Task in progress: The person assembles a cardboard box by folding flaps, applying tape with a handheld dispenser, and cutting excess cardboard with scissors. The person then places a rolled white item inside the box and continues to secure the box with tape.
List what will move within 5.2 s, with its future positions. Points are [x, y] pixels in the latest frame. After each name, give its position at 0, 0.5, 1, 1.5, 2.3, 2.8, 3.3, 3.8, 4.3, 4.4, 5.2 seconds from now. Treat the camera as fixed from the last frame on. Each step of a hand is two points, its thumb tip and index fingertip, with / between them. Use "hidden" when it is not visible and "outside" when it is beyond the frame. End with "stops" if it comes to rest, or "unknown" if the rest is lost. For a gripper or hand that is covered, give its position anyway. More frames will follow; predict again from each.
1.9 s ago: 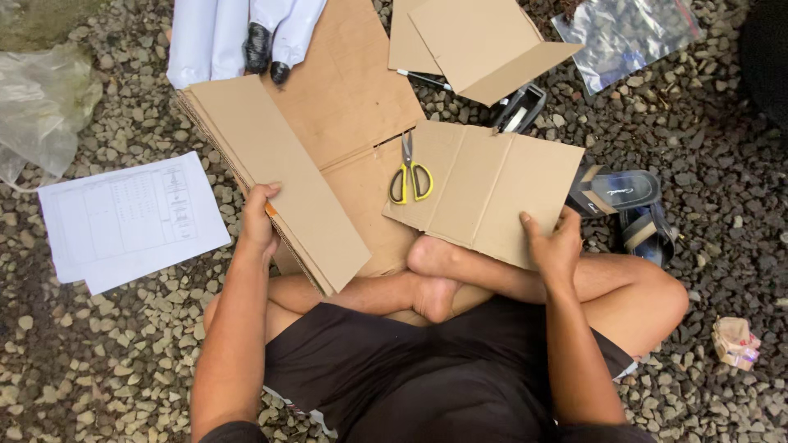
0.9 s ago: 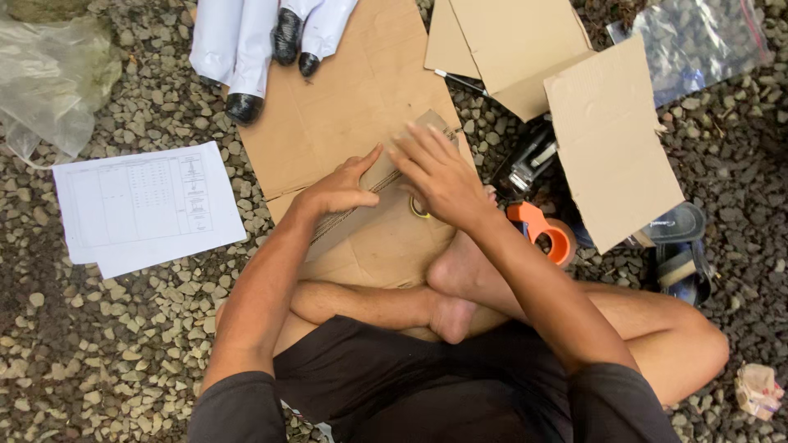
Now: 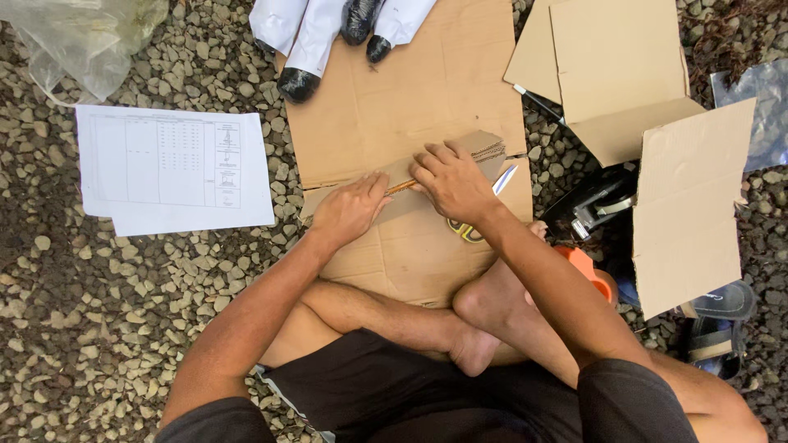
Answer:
long folded cardboard box: [400, 187] [406, 185] [414, 189] [417, 204] [404, 208] [401, 213] [399, 214] [403, 214] [393, 197] [393, 196] [392, 202]
orange and blue tape dispenser: [587, 276] [587, 276] [574, 276] [625, 315] [443, 232] [440, 239] [444, 258] [441, 261] [458, 265] [460, 250] [444, 238]
left hand: [391, 200]/[382, 174] [395, 201]/[392, 168] [399, 200]/[400, 174] [404, 216]/[405, 189] [395, 238]/[393, 210] [397, 253]/[383, 205] [395, 255]/[407, 224] [392, 249]/[410, 228] [389, 221]/[395, 199] [390, 226]/[397, 205] [395, 249]/[387, 203]
right hand: [416, 188]/[416, 167] [414, 191]/[408, 170] [554, 277]/[595, 278] [627, 373]/[646, 359] [458, 249]/[451, 252] [436, 242]/[438, 252] [441, 266]/[446, 277] [441, 280]/[447, 288] [475, 284]/[463, 280] [484, 265]/[463, 266] [446, 241]/[442, 251]

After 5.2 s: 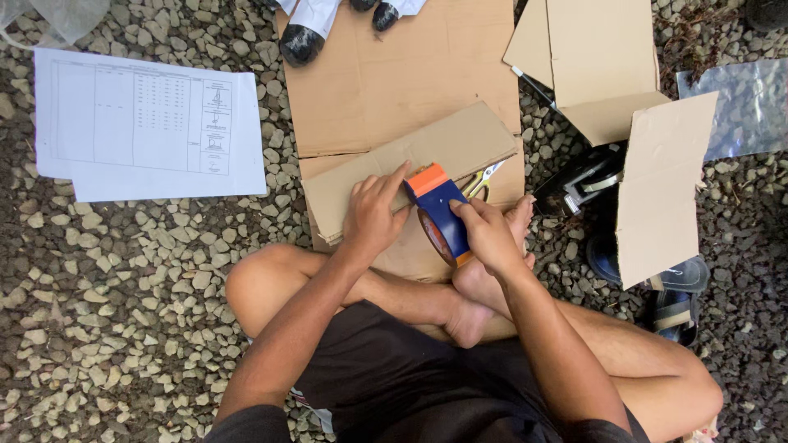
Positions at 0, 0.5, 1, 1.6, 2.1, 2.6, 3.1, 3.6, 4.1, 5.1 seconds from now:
long folded cardboard box: [409, 162] [407, 164] [403, 166] [404, 165] [404, 164] [401, 155] [406, 155] [408, 154] [408, 153] [398, 145]
orange and blue tape dispenser: [441, 214] [441, 223] [446, 226] [445, 224] [445, 222] [436, 211] [431, 218] [429, 209] [427, 204] [427, 195]
left hand: [407, 212]/[406, 161] [406, 208]/[412, 171] [404, 208]/[409, 179] [399, 202]/[412, 183] [399, 203]/[413, 179] [390, 183]/[400, 159] [390, 172]/[400, 152] [406, 172]/[400, 142] [420, 161]/[396, 143] [405, 122]/[380, 129]
right hand: [458, 205]/[452, 217] [456, 215]/[455, 229] [467, 220]/[458, 230] [466, 224]/[456, 229] [466, 224]/[455, 227] [446, 206]/[446, 221] [438, 205]/[445, 217] [432, 189]/[439, 206] [431, 187]/[436, 206] [435, 187]/[446, 206]

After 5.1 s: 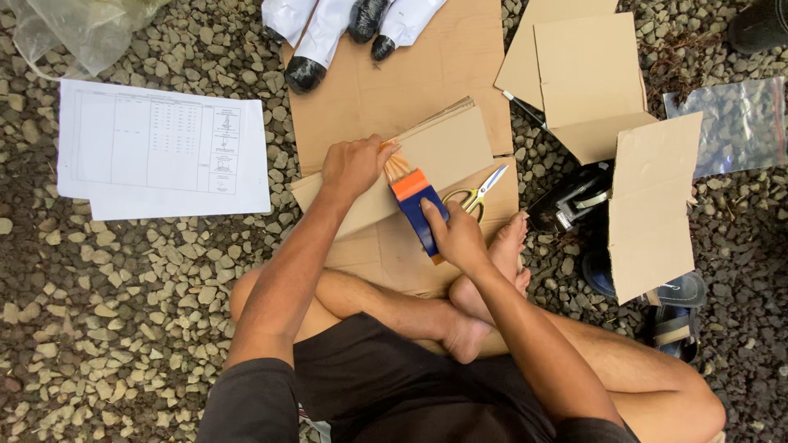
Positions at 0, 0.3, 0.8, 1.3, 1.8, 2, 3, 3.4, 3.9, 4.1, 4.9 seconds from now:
long folded cardboard box: [394, 166] [396, 169] [396, 168] [403, 164] [399, 169] [404, 169] [386, 146] [387, 148] [386, 132] [405, 153] [394, 153]
orange and blue tape dispenser: [421, 213] [432, 244] [428, 245] [427, 231] [423, 224] [423, 224] [402, 179] [421, 227] [413, 204] [422, 202] [405, 173]
left hand: [400, 145]/[376, 151] [401, 148]/[379, 152] [399, 143]/[380, 151] [396, 127]/[385, 142] [397, 132]/[381, 131] [401, 172]/[393, 154] [366, 195]/[355, 120] [365, 194]/[357, 120] [369, 184]/[354, 101] [378, 184]/[376, 123] [380, 158]/[365, 122]
right hand: [428, 205]/[440, 223] [439, 243]/[448, 255] [430, 230]/[439, 247] [434, 221]/[440, 233] [429, 213]/[438, 232] [430, 214]/[438, 231] [404, 158]/[418, 186] [425, 211]/[440, 230] [415, 185]/[429, 206] [427, 182]/[438, 206] [404, 140]/[419, 173]

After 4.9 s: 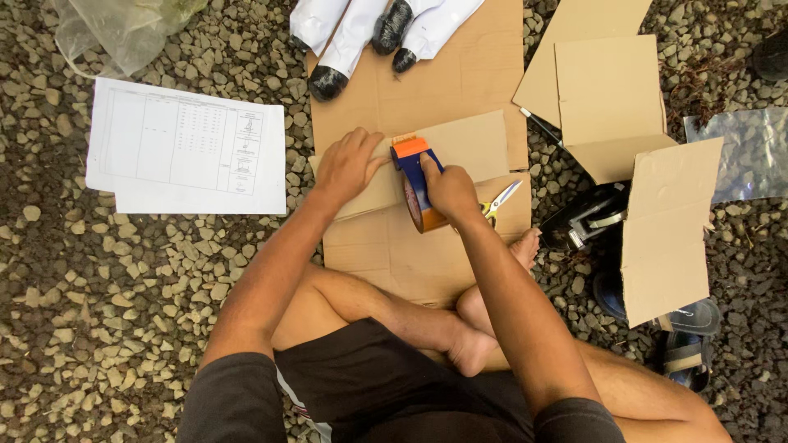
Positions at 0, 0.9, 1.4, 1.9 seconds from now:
orange and blue tape dispenser: [420, 183] [428, 207] [433, 245] [432, 240]
left hand: [396, 168]/[384, 131] [388, 207]/[383, 130] [388, 199]/[382, 125] [386, 196]/[381, 121]
right hand: [421, 152]/[434, 184] [432, 185]/[441, 210] [439, 227]/[449, 244] [433, 218]/[445, 238]

